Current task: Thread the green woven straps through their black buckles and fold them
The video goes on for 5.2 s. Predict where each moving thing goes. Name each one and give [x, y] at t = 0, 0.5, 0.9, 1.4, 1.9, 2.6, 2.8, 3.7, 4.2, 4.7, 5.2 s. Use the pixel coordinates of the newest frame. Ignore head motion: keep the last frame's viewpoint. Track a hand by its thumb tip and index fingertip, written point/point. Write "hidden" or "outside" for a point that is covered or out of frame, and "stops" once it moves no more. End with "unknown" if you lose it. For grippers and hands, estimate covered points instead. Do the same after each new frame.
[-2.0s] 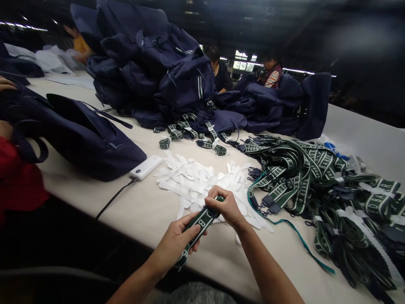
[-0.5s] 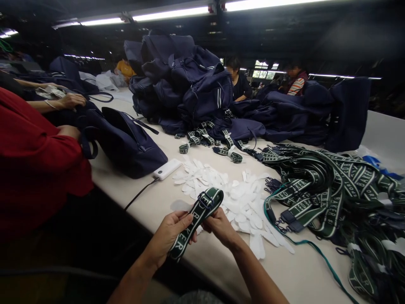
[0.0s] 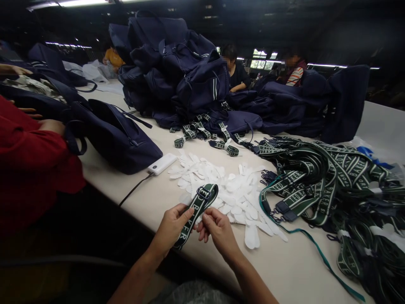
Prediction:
green woven strap with black buckle: [196, 213] [198, 218] [196, 216] [207, 221] [211, 223] [207, 229] [207, 229] [214, 218] [213, 221] [227, 234] [226, 234]
white fabric tie strip: [194, 211] [192, 209] [192, 213] [199, 216] [203, 216] [205, 216] [205, 214] [208, 211] [208, 215] [224, 219] [222, 221]
left hand: [197, 208]/[198, 215] [201, 212]/[199, 212] [198, 211]/[197, 208] [205, 220]/[206, 221] [202, 217]/[205, 220] [204, 212]/[205, 217] [205, 213]/[206, 217] unknown
right hand: [202, 213]/[202, 220] [206, 215]/[207, 218] [205, 232]/[203, 221] [204, 221]/[200, 223] [206, 221]/[204, 218] [208, 215]/[208, 218] [209, 215]/[208, 218] [212, 216]/[206, 217] [212, 216]/[207, 214] [226, 218]/[227, 229] [225, 222]/[225, 226]

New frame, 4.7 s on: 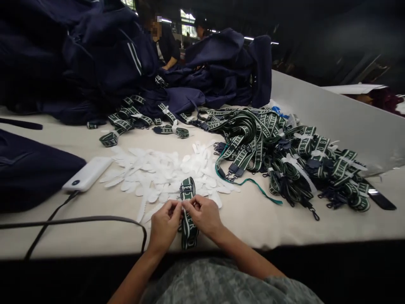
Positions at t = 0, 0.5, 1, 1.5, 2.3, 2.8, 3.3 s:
green woven strap with black buckle: [188, 215] [189, 215] [188, 214] [186, 202] [204, 202] [307, 167] [297, 166]
white fabric tie strip: [182, 203] [182, 206] [185, 204] [186, 207] [202, 198] [306, 153] [293, 155]
left hand: [182, 203]/[181, 209] [181, 206]/[181, 214] [180, 204]/[179, 212] [192, 208]/[188, 214] unknown
right hand: [184, 201]/[188, 210] [185, 204]/[186, 209] [192, 201]/[194, 208] [194, 203]/[192, 208] [206, 198]/[205, 198] [312, 151]/[301, 154] [299, 153]/[307, 149]

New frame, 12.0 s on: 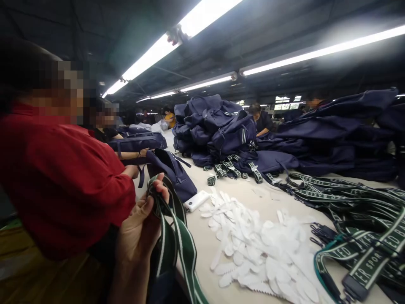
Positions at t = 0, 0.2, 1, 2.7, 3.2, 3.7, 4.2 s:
green woven strap with black buckle: [172, 232] [193, 238] [218, 246] [317, 241] outside outside [243, 246]
left hand: [154, 201]/[156, 177] [175, 201]/[178, 180] [204, 219]/[201, 221] [208, 250]/[208, 249] [192, 218]/[187, 206] [215, 212]/[215, 203] [229, 232]/[228, 225]

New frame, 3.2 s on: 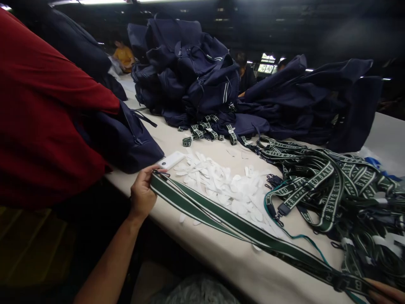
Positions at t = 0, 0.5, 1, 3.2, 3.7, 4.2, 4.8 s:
green woven strap with black buckle: [250, 232] [236, 251] [217, 199] [225, 190] [238, 204] [263, 213] [214, 172]
left hand: [164, 179]/[158, 167] [190, 172]/[190, 162] [204, 189]/[204, 183] unknown

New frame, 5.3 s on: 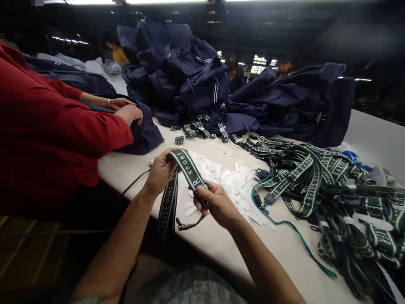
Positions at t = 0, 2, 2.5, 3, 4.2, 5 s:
green woven strap with black buckle: [186, 169] [202, 183] [210, 183] [213, 183] [200, 172] [196, 162]
left hand: [186, 158]/[187, 155] [193, 151]/[197, 148] [199, 148]/[198, 146] [193, 149]/[194, 144] [189, 132]/[198, 124] [183, 134]/[187, 123]
right hand: [198, 187]/[197, 195] [220, 228]/[216, 228] unknown

